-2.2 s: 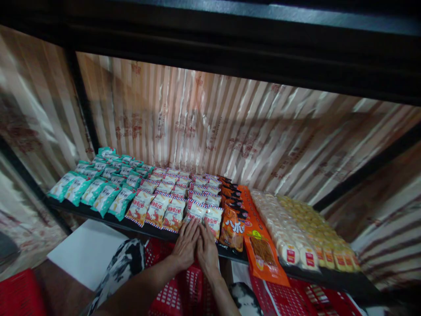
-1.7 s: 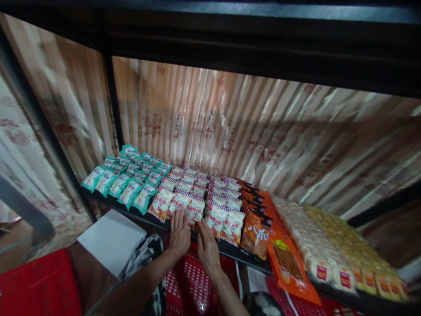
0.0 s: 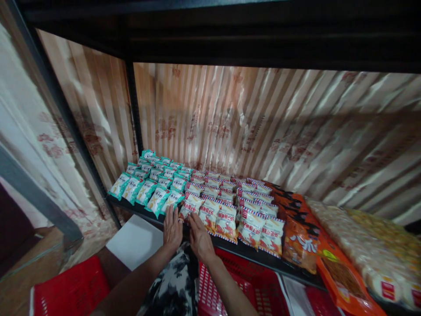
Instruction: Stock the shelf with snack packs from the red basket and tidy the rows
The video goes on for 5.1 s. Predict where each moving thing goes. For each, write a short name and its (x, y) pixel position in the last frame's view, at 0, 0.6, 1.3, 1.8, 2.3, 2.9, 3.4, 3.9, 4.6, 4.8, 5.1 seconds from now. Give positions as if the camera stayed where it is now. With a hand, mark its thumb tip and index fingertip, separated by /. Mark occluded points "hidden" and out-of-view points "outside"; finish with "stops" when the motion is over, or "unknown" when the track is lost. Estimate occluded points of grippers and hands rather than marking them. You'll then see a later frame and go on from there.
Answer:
left hand: (179, 220)/(177, 207) (161, 208)/(158, 198) (157, 207)/(153, 196) (157, 208)/(153, 198) (156, 219)/(157, 209) (164, 215)/(166, 204) (165, 213)/(167, 204) (165, 213)/(168, 204) (171, 211)/(168, 203) (171, 212)/(168, 202) (167, 214)/(167, 204)
right hand: (194, 231)/(188, 216) (191, 229)/(186, 216) (187, 233)/(181, 219) (180, 234)/(173, 221) (170, 231)/(164, 218) (171, 209)/(175, 200) (172, 203)/(175, 197) (175, 201)/(177, 195) (190, 224)/(187, 216) stops

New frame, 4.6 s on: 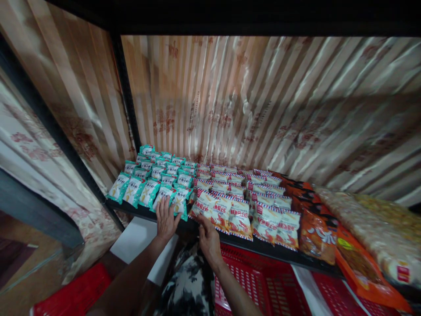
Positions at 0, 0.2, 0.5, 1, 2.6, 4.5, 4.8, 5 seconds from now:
left hand: (179, 212)/(175, 205) (179, 214)/(175, 204) (175, 216)/(174, 205) (166, 215)/(162, 202) unknown

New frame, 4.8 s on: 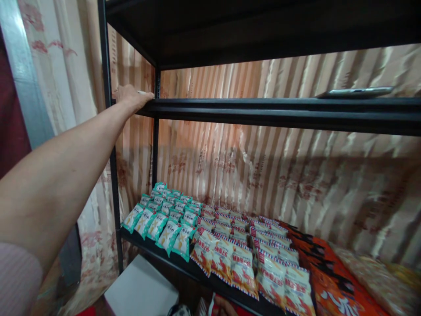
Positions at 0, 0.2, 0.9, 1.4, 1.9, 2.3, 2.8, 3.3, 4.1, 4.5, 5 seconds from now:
smartphone in white case: (141, 93) (141, 94) (198, 205) outside outside outside outside outside outside outside outside
left hand: (156, 94)/(137, 95) (150, 93)/(135, 96) (182, 219)/(161, 194) outside/(242, 308) outside outside outside outside outside outside outside

